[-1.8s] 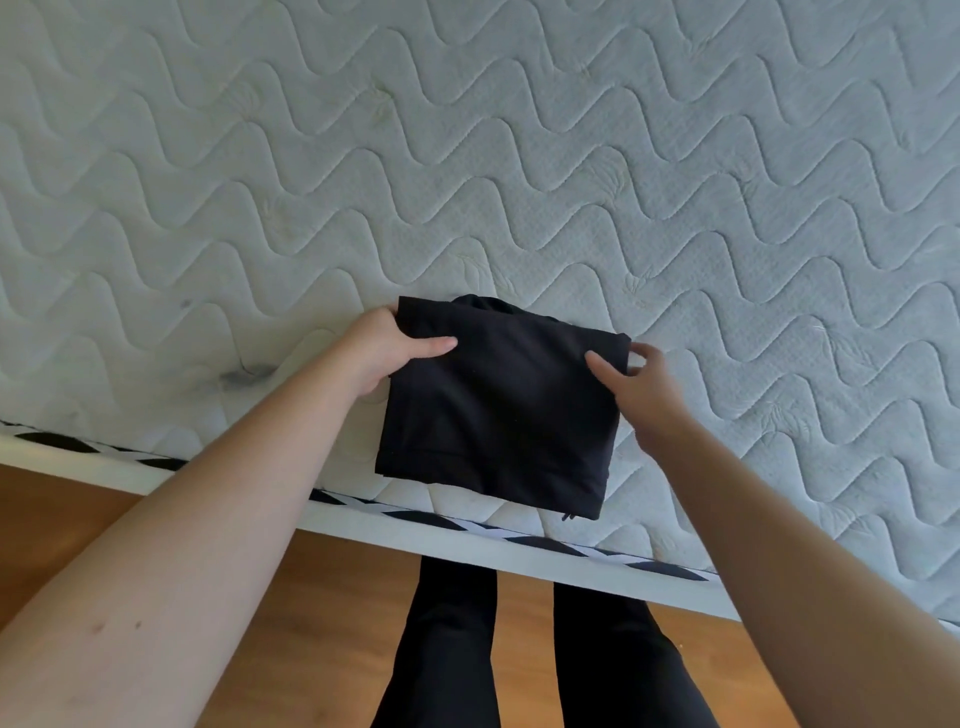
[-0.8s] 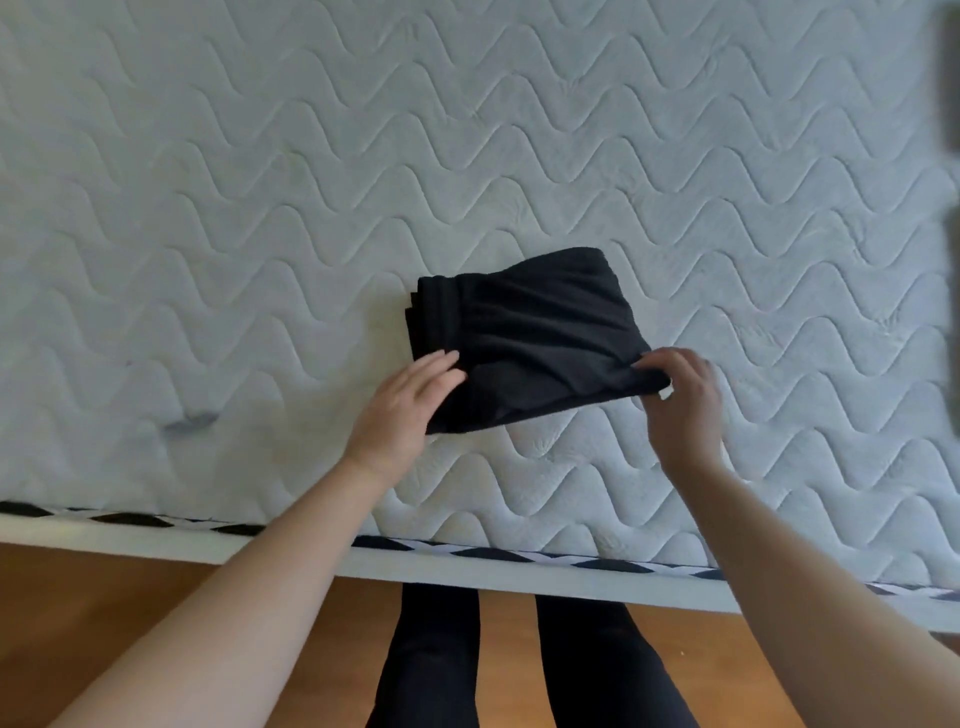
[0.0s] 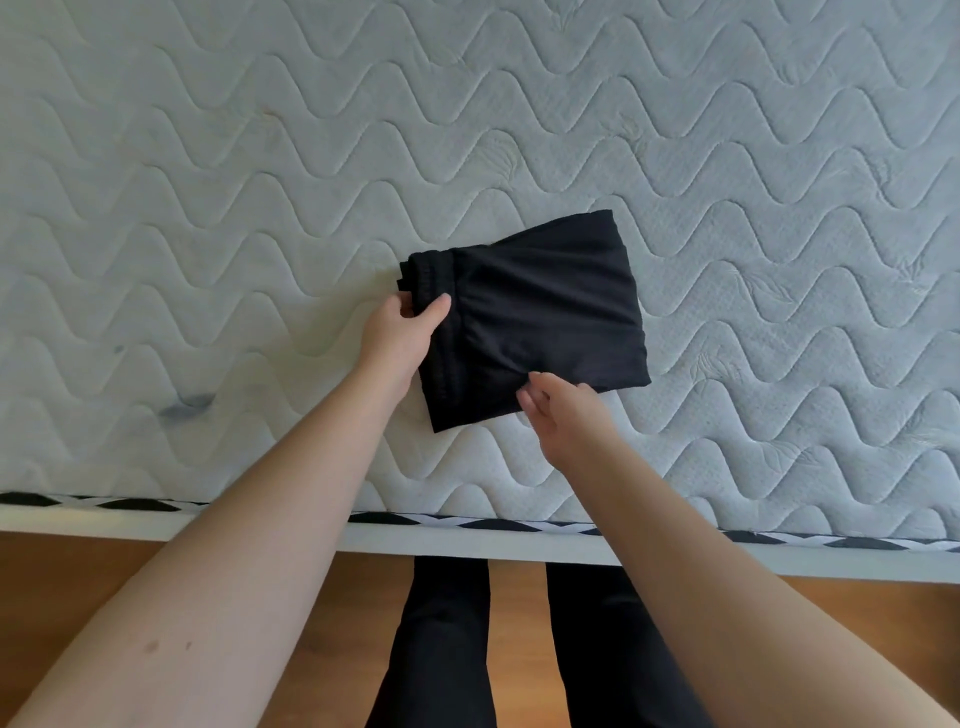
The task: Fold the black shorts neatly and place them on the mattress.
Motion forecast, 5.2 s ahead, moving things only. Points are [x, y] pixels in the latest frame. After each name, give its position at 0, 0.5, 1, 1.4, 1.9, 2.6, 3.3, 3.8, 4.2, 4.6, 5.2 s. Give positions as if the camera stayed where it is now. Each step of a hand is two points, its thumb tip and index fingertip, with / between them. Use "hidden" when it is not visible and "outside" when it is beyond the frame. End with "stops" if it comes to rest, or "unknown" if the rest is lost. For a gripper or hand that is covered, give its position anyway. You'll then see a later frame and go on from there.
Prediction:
black shorts: [528, 320] [528, 323] [526, 316] [526, 316] [526, 316] [531, 316] [575, 370] hidden hidden hidden hidden
left hand: [447, 295]/[432, 299] [438, 299]/[403, 261] [523, 342]/[497, 293] [501, 329]/[497, 299] [468, 290]/[450, 251] [470, 321]/[431, 341] [467, 352]/[413, 300] [513, 584]/[449, 412] unknown
right hand: [526, 379]/[532, 388] [623, 396]/[608, 392] [535, 308]/[544, 263] [597, 295]/[625, 248] [552, 270]/[574, 219] [592, 294]/[616, 303] [675, 360]/[724, 303] outside unknown

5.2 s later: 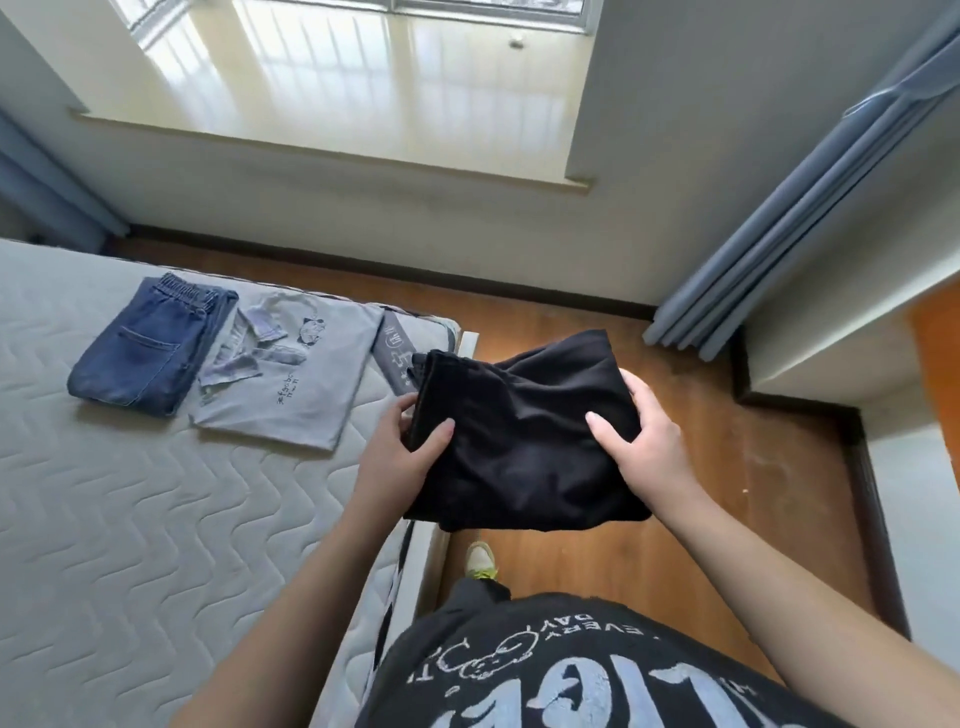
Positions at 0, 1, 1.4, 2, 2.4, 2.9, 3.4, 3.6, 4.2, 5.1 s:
black shorts: [528, 435] [583, 173] [499, 124] [389, 74] [322, 55] [222, 101] [134, 137] [114, 146] [120, 250] [149, 324]
left hand: [453, 424]/[431, 398] [513, 181]/[492, 175] [441, 148]/[422, 148] [340, 98]/[320, 115] [282, 104]/[261, 108] [192, 160]/[172, 158] [105, 184]/[80, 188] [89, 182]/[66, 194] [95, 291]/[75, 305] [100, 353]/[92, 378]
right hand: [591, 416]/[611, 368] [623, 164]/[627, 139] [532, 106]/[531, 84] [409, 62]/[402, 47] [331, 36]/[319, 30] [226, 77]/[212, 73] [152, 113]/[140, 112] [135, 127]/[122, 127] [148, 220]/[134, 215] [141, 293]/[152, 290]

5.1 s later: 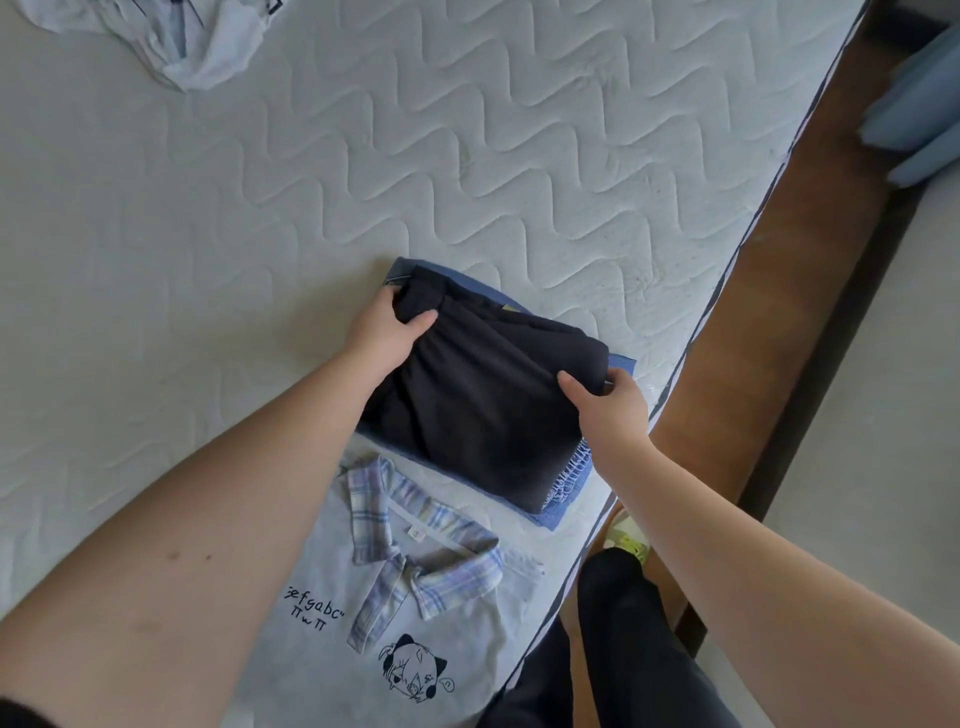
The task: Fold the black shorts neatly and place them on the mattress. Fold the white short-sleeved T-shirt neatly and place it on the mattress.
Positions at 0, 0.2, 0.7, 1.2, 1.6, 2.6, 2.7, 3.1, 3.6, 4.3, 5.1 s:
left hand: [438, 309]/[409, 289] [426, 304]/[404, 285] [470, 339]/[465, 290] [429, 344]/[428, 296] [451, 413]/[435, 369] [372, 466]/[354, 433] [364, 497]/[333, 459] outside unknown
right hand: [563, 372]/[587, 373] [571, 371]/[593, 376] [497, 358]/[514, 311] [548, 378]/[596, 333] [483, 433]/[510, 377] [538, 443]/[562, 411] [565, 479]/[587, 443] outside/[627, 620] outside outside outside

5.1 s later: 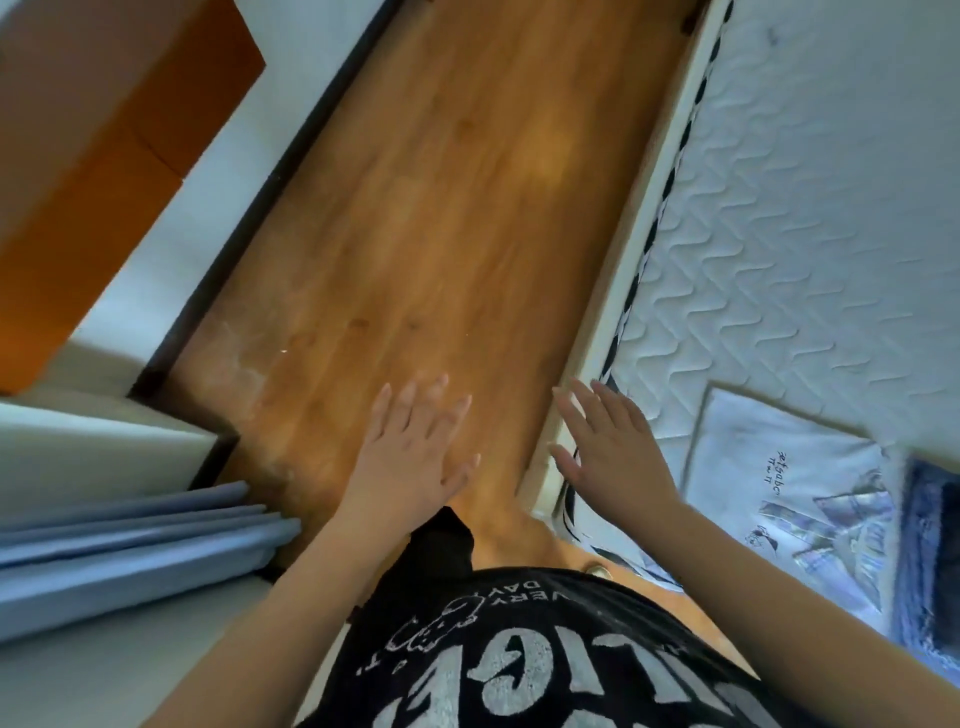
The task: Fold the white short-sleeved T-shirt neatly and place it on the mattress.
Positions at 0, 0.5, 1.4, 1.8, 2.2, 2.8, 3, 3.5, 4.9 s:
left hand: [476, 452]/[460, 398] [349, 303]/[346, 270] outside outside outside outside outside outside outside
right hand: [557, 444]/[566, 403] [427, 311]/[436, 276] outside outside outside outside outside outside outside

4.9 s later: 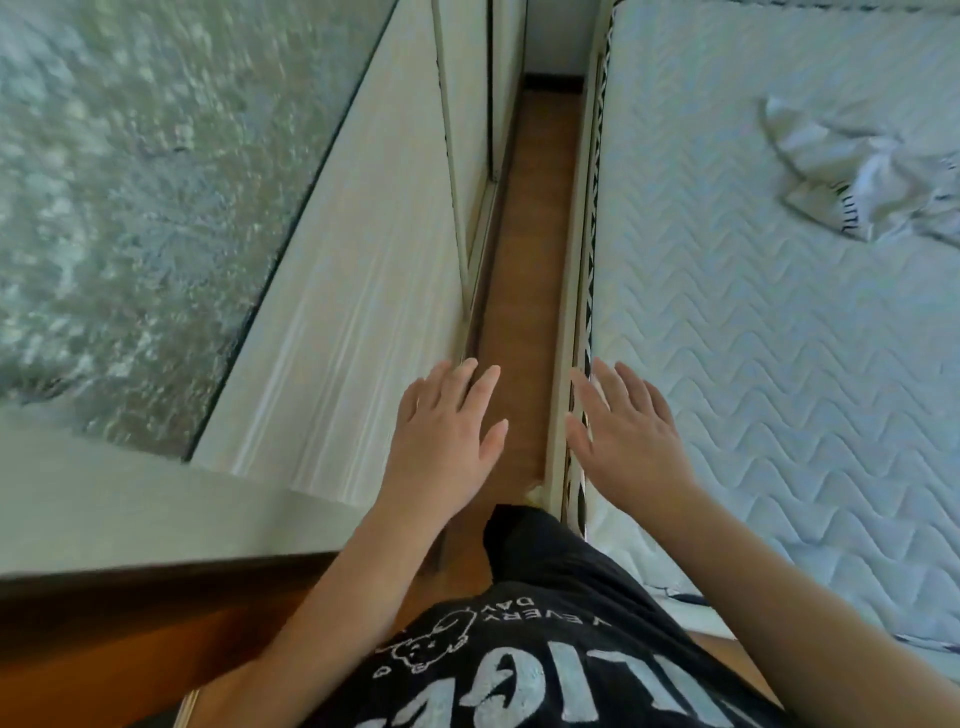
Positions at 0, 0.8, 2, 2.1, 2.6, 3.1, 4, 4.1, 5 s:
left hand: [504, 415]/[492, 360] [644, 141]/[628, 123] [776, 32]/[794, 26] [774, 21]/[790, 17] outside [785, 2]/[808, 10] [818, 92]/[857, 85] [803, 113]/[841, 108] [802, 182]/[810, 189]
right hand: [574, 411]/[579, 366] [662, 171]/[670, 158] [817, 28]/[844, 45] [814, 26]/[837, 46] [796, 18]/[827, 24] [793, 12]/[824, 24] [827, 103]/[866, 98] [822, 119]/[850, 124] [802, 204]/[829, 209]

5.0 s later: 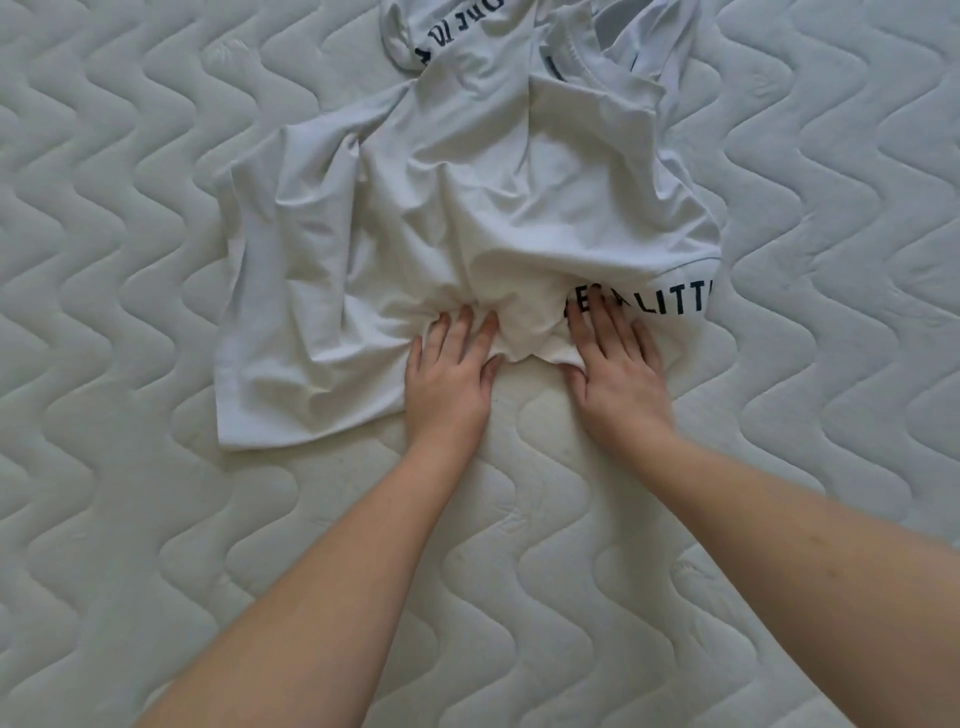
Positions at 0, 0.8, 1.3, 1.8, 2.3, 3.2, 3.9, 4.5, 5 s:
white T-shirt with black lettering: [465, 218] [534, 395] [610, 710] outside outside outside hidden hidden outside
left hand: [496, 358]/[488, 325] [540, 632]/[519, 620] outside outside outside unknown
right hand: [567, 361]/[577, 302] [855, 604]/[809, 566] outside outside unknown

